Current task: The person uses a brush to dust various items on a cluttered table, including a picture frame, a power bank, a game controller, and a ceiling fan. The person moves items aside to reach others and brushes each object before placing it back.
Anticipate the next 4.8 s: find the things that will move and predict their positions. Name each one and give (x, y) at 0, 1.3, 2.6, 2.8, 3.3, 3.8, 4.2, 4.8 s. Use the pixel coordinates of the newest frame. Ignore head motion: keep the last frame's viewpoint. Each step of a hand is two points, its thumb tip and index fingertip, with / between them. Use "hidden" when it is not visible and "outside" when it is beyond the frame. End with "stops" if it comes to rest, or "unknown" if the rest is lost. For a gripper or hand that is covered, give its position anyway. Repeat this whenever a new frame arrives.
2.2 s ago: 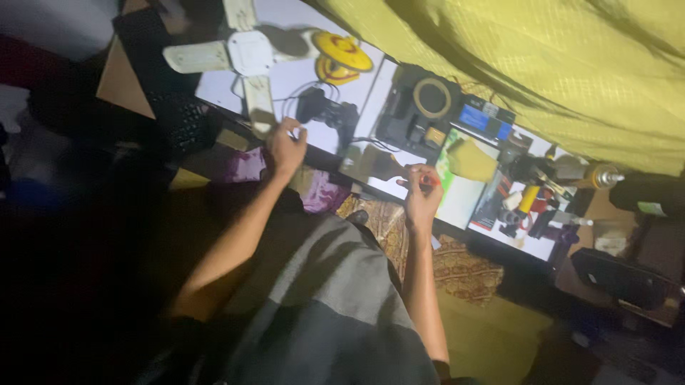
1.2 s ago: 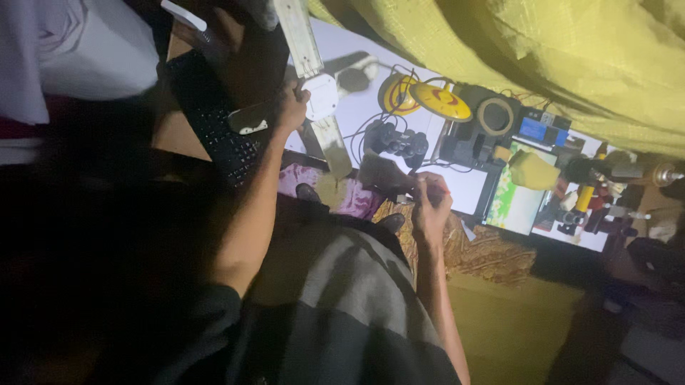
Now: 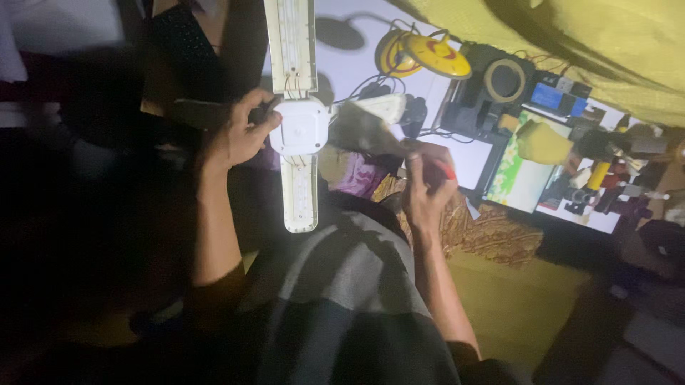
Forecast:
white four-blade fan-shaped LED lamp: (300, 126) (574, 207) (608, 173) (616, 170) (609, 150) (579, 132) (570, 123) (581, 114)
paintbrush with red-tipped wooden handle: (394, 145) (669, 241) (620, 249) (653, 237) (655, 226) (625, 217) (615, 198) (648, 214)
left hand: (281, 115)/(279, 105) (532, 185)/(523, 166) (554, 174)/(560, 157) (563, 167)/(566, 147) (565, 141)/(556, 124) (532, 136)/(514, 118) (514, 126)/(498, 108) (522, 115)/(508, 92)
right hand: (416, 157)/(415, 162) (683, 258)/outside (609, 276)/(615, 274) (623, 275)/(633, 267) (672, 255)/(671, 254) (649, 234)/(642, 233) (652, 228)/(650, 224) outside

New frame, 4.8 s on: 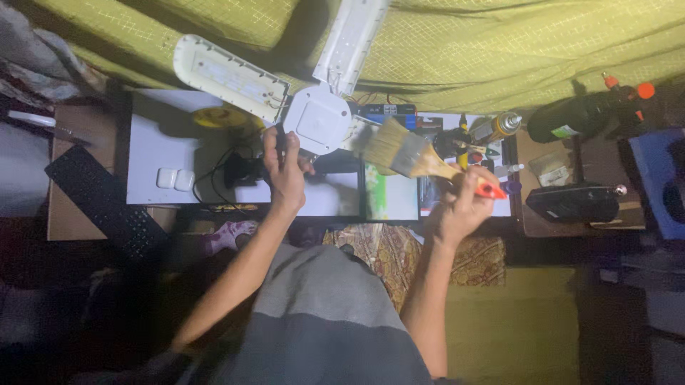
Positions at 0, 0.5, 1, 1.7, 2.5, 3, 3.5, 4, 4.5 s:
white four-blade fan-shaped LED lamp: (318, 120) (335, 127) (367, 142) (387, 154) (354, 141) (344, 144) (352, 147) (345, 148) (343, 153)
paintbrush with red-tipped wooden handle: (430, 164) (474, 169) (401, 196) (409, 195) (398, 222) (402, 171) (418, 172) (407, 167) (416, 172)
left hand: (291, 137)/(285, 127) (306, 142)/(299, 132) (354, 172)/(344, 153) (354, 187)/(364, 160) (360, 153)/(354, 135) (350, 160)/(346, 144) (352, 166)/(353, 152) (345, 165)/(352, 152) (342, 164)/(337, 142)
right hand: (471, 172)/(469, 171) (501, 161)/(503, 160) (406, 159)/(399, 147) (406, 171)/(389, 173) (388, 195)/(389, 187) (429, 174)/(414, 171) (413, 167)/(418, 156) (403, 169)/(410, 156) (405, 173)/(408, 163)

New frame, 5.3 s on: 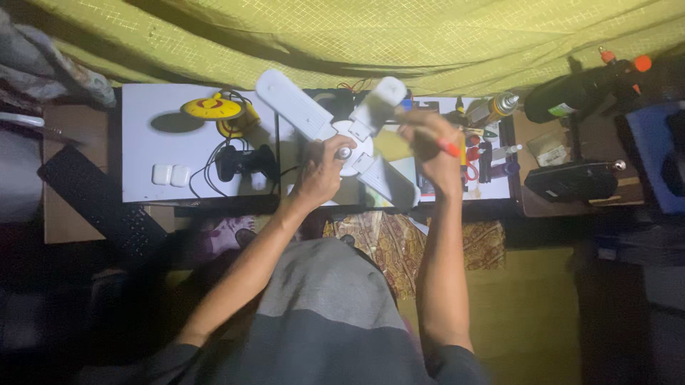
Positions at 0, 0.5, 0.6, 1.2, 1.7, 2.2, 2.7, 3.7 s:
white four-blade fan-shaped LED lamp: (348, 147) (340, 145) (344, 145) (343, 136) (341, 134) (333, 137) (336, 141) (342, 135)
paintbrush with red-tipped wooden handle: (413, 126) (424, 110) (425, 110) (427, 146) (415, 162) (377, 178) (388, 179) (381, 205)
left hand: (344, 155)/(347, 141) (334, 153)/(344, 141) (332, 154)/(344, 143) (336, 150)/(337, 137) (342, 145)/(343, 127) (344, 151)/(333, 130) (345, 155)/(334, 136) (355, 139)/(348, 129)
right hand: (400, 128)/(401, 118) (411, 112)/(412, 105) (409, 114)/(412, 108) (413, 143)/(417, 137) (407, 155)/(411, 150) (369, 188)/(367, 177) (377, 188)/(374, 177) (371, 213)/(370, 202)

